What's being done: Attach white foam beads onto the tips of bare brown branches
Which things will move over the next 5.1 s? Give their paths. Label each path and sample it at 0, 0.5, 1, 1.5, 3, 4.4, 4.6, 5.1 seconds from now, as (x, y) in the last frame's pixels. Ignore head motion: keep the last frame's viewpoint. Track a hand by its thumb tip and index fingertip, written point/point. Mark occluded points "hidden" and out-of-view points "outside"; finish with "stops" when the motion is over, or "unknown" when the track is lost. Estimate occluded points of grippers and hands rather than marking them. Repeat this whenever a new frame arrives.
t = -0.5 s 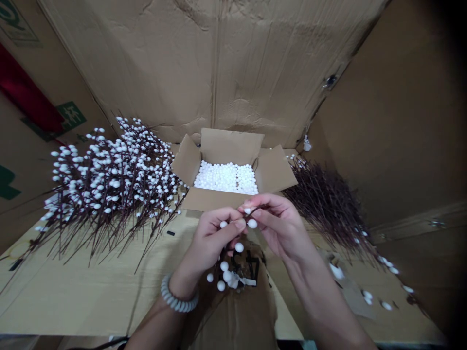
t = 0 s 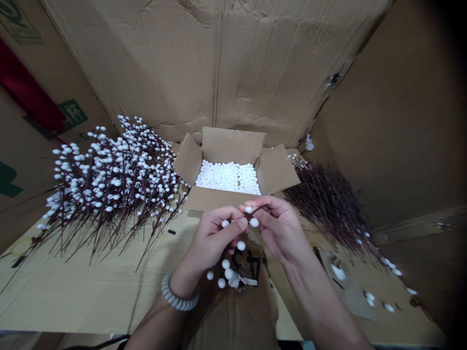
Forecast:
brown branch with white foam beads: (233, 244) (233, 245) (233, 245) (233, 244) (137, 141) hidden hidden hidden
left hand: (247, 219)/(243, 235) (249, 219)/(243, 236) (250, 221)/(243, 237) (250, 219)/(242, 236) (148, 139)/(148, 148) (124, 155)/(129, 153) (148, 191)/(153, 187) (192, 196)/(195, 195)
right hand: (251, 210)/(253, 206) (252, 214)/(254, 207) (251, 215)/(253, 207) (249, 211)/(252, 206) (344, 282)/(339, 260) outside/(381, 341) outside/(375, 336) (387, 345)/(383, 316)

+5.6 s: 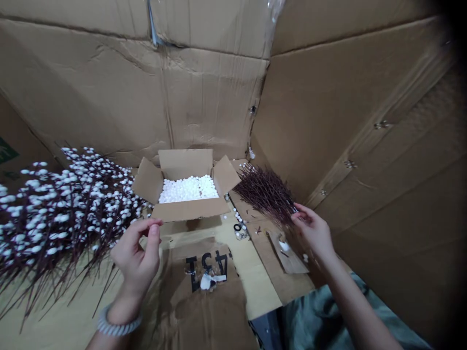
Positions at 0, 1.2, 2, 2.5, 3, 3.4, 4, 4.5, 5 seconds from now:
bare brown branch: hidden (267, 184) (205, 209) (210, 211) (209, 211) (207, 215) (217, 218) (213, 214) (211, 210)
left hand: (154, 227)/(159, 223) (168, 227)/(154, 257) (169, 228)/(157, 255) (175, 231)/(154, 259) (181, 232)/(176, 244) (179, 229)/(166, 232) (180, 231)/(184, 223) (183, 241)/(180, 232) (187, 260)/(180, 245)
right hand: (291, 213)/(291, 206) (274, 213)/(273, 213) (216, 247)/(216, 245) (222, 249)/(220, 247) (220, 252)/(220, 248) (218, 254)/(218, 250) (225, 257)/(225, 254) (220, 254)/(220, 253) (218, 254)/(219, 252)

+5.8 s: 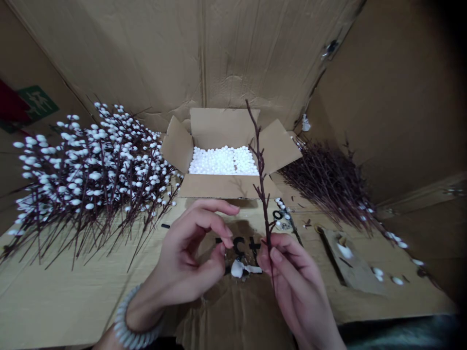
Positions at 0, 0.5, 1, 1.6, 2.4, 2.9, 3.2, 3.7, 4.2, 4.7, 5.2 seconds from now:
bare brown branch: (262, 187) (273, 187) (295, 203) (273, 180) (262, 177) (261, 177) (260, 177) (263, 179) (274, 189) (276, 191) (278, 189)
small white-tipped glue stick: (253, 268) (253, 268) (253, 268) (253, 268) (250, 273) (240, 261) (241, 266) (255, 251) (274, 214) (281, 208) (291, 204)
left hand: (222, 246)/(232, 243) (235, 233)/(251, 234) (252, 248)/(252, 235) (241, 225)/(252, 223) (233, 215)/(242, 220) (233, 214)/(242, 217) (232, 215)/(241, 217) (234, 215)/(242, 224) (240, 221)/(245, 233) stops
right hand: (272, 247)/(270, 243) (271, 244)/(271, 239) (267, 241)/(270, 238) (264, 253)/(259, 243) (263, 274)/(257, 275) (251, 263)/(243, 268) (249, 266)/(241, 271) (264, 259)/(260, 257) (277, 222)/(282, 220) (283, 217)/(293, 215) (293, 212)/(301, 208)

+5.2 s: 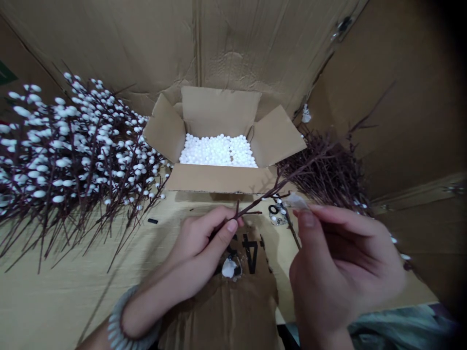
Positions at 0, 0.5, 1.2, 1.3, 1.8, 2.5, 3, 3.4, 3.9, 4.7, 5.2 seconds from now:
bare brown branch: (280, 184) (280, 184) (281, 186) (282, 185) (281, 186) (282, 187) (281, 187) (282, 188) (287, 190) (295, 196) (286, 191)
small white-tipped glue stick: (298, 202) (302, 198) (272, 207) (274, 202) (310, 200) (307, 198) (280, 210) (277, 197) (305, 207) (331, 189) (387, 201)
left hand: (236, 222)/(243, 232) (235, 222)/(239, 237) (238, 223)/(244, 234) (239, 223)/(245, 234) (238, 223)/(245, 231) (239, 223)/(245, 233) (240, 224)/(248, 229) (240, 224)/(250, 228) (240, 225)/(246, 235) (243, 229)/(250, 236) (241, 226)/(248, 235)
right hand: (299, 211)/(312, 207) (303, 205)/(312, 205) (278, 220)/(283, 218) (281, 215)/(284, 213) (309, 209)/(318, 208) (305, 213)/(318, 207) (285, 223)/(293, 217) (283, 213)/(291, 208) (305, 220)/(323, 216) (322, 204)/(342, 202) (352, 213)/(405, 211)

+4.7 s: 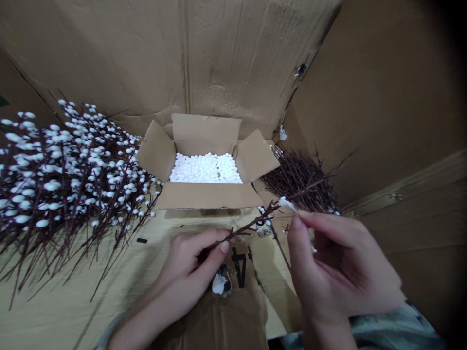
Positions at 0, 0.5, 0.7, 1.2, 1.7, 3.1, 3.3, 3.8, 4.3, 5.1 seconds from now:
bare brown branch: (271, 209) (264, 205) (262, 203) (260, 202) (263, 202) (265, 204) (261, 205) (259, 204) (259, 204) (262, 207)
small white-tipped glue stick: (288, 205) (323, 213) (310, 211) (301, 202) (301, 196) (322, 190) (329, 190) (314, 185) (316, 182) (349, 180)
left hand: (229, 242)/(237, 249) (227, 240)/(234, 248) (226, 237)/(235, 239) (224, 236)/(232, 244) (226, 237)/(233, 247) (227, 239)/(235, 247) (225, 239)/(230, 250) (224, 236)/(226, 256) (225, 236)/(227, 256) (227, 239)/(231, 253)
right hand: (290, 216)/(298, 215) (312, 222)/(338, 219) (308, 218)/(328, 216) (301, 212)/(311, 210) (303, 208)/(311, 206) (330, 205)/(331, 202) (334, 205)/(337, 202) (325, 198)/(325, 196) (327, 196)/(329, 193) (354, 195)/(358, 189)

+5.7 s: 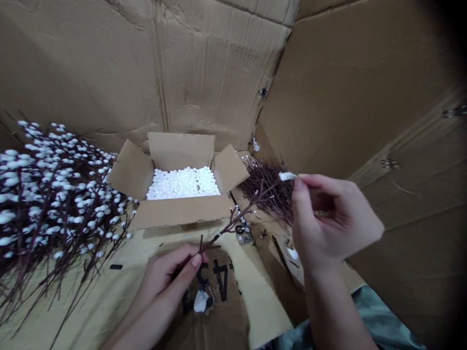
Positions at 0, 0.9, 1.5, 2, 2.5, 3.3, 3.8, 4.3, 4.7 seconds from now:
small white-tipped glue stick: (288, 177) (296, 184) (294, 182) (295, 172) (290, 174) (293, 176) (292, 178) (290, 179) (288, 180)
right hand: (299, 184)/(297, 181) (303, 189)/(306, 188) (301, 189)/(303, 188) (305, 183)/(305, 182) (300, 186)/(297, 180) (298, 185)/(302, 184) (301, 186)/(305, 184) (301, 188)/(304, 186) (299, 188)/(303, 188)

